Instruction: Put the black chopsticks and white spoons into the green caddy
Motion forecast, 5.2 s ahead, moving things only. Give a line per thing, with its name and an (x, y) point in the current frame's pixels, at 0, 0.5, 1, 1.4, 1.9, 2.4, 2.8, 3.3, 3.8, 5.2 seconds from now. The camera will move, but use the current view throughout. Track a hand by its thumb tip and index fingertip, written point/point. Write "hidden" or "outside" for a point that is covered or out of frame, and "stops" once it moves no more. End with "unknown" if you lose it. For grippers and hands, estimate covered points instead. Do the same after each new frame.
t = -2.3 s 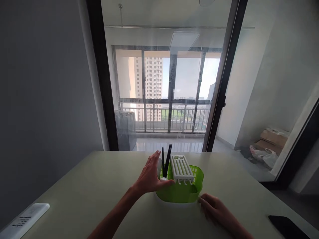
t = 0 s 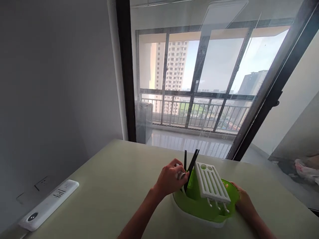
bunch of white spoons: (180, 175) (179, 177) (178, 175) (182, 178) (186, 177) (169, 159) (122, 179) (105, 201) hidden (112, 201)
left hand: (187, 175)/(185, 177) (187, 177)/(185, 178) (187, 175)/(184, 177) (188, 173)/(185, 175) (186, 168)/(183, 171) (151, 136)/(156, 144) (122, 156)/(121, 164) (119, 176)/(109, 184) unknown

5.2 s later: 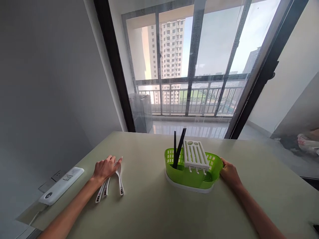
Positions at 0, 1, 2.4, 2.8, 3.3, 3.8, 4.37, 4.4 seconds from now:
bunch of black chopsticks: (177, 150) (178, 147) (129, 158) (131, 176) (126, 189) (125, 193) stops
left hand: (121, 160)/(115, 165) (185, 148)/(183, 149) (126, 141)/(129, 141) (138, 157)/(136, 159) (135, 166)/(135, 167) (137, 171)/(137, 168) (225, 190)/(215, 160) (222, 186)/(214, 160)
right hand: (216, 163)/(213, 162) (214, 162)/(211, 162) (215, 165)/(213, 166) (216, 166)/(216, 168) stops

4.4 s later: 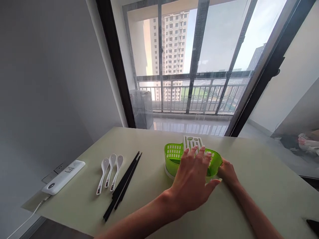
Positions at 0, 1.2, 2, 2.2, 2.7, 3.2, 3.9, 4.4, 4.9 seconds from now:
green utensil caddy: (192, 161) (139, 136) stops
left hand: (219, 180)/(212, 155) (147, 142)/(149, 132) (187, 173)/(191, 170) (186, 173)/(190, 170) (186, 173)/(190, 171) (185, 173)/(188, 170) (185, 174)/(187, 170) (185, 177)/(186, 170) (185, 178)/(186, 171)
right hand: (214, 162)/(213, 164) (211, 158)/(211, 163) (182, 182)/(180, 185) (183, 182)/(179, 184) (183, 182)/(178, 183) stops

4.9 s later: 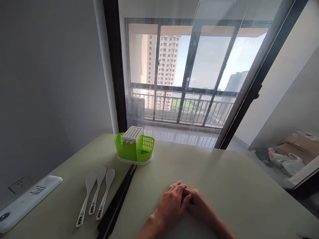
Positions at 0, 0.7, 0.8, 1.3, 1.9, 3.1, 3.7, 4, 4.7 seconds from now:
bunch of white spoons: (96, 194) (96, 194) (96, 194) (96, 194) (96, 194) (95, 189) (97, 187) (146, 182) (182, 194)
left hand: (189, 197)/(188, 187) (189, 199)/(188, 188) (189, 199)/(188, 188) (185, 202)/(186, 188) (103, 195)/(87, 188) (97, 193)/(94, 192) (99, 192)/(99, 190) (145, 188)/(145, 184) (181, 202)/(185, 198)
right hand: (183, 200)/(180, 202) (183, 200)/(180, 202) (183, 200)/(180, 202) (180, 199)/(180, 203) (179, 196)/(180, 204) (179, 196)/(180, 203) (179, 196)/(180, 204) (183, 191)/(180, 193) (194, 180)/(185, 174)

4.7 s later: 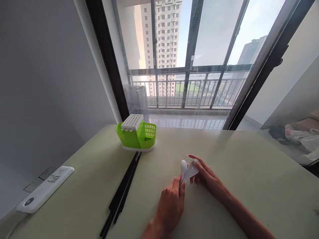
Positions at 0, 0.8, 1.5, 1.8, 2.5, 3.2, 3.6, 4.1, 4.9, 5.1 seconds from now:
bunch of black chopsticks: (122, 191) (122, 191) (122, 191) (122, 191) (122, 191) (124, 184) (124, 185) (138, 154) (195, 184) (209, 191)
bunch of white spoons: (184, 177) (188, 180) (186, 179) (186, 180) (181, 185) stops
left hand: (184, 184)/(188, 180) (187, 190)/(193, 176) (184, 190)/(189, 177) (183, 190)/(187, 177) (165, 178)/(164, 168) (128, 180)/(127, 181) (124, 183)/(130, 181) (147, 159)/(140, 169) unknown
right hand: (197, 163)/(188, 158) (194, 165)/(187, 163) (186, 172)/(184, 164) (186, 172)/(183, 165) (195, 164)/(194, 164) (197, 165)/(196, 164) (197, 164)/(196, 165) (197, 164)/(195, 164) (211, 157)/(200, 151) (210, 156)/(208, 146)

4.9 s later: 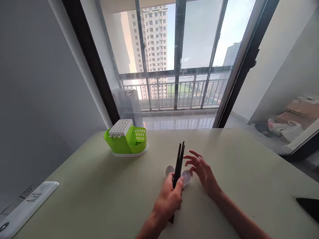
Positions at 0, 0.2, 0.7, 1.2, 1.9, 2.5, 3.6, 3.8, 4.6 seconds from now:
green utensil caddy: (126, 139) (126, 139) (126, 139) (127, 138) (167, 139) (174, 143) stops
bunch of black chopsticks: (185, 187) (199, 193) (205, 195) (203, 199) stops
white spoon: (185, 181) (185, 181) (185, 181) (185, 181) (185, 181) (185, 181) (185, 181) (176, 195) (178, 195)
right hand: (199, 158)/(189, 153) (198, 157)/(196, 147) (194, 159)/(191, 154) (192, 164)/(186, 156) (192, 165)/(187, 157) (193, 168)/(188, 160) (189, 173)/(184, 166) (187, 180)/(179, 174) (184, 172)/(182, 179)

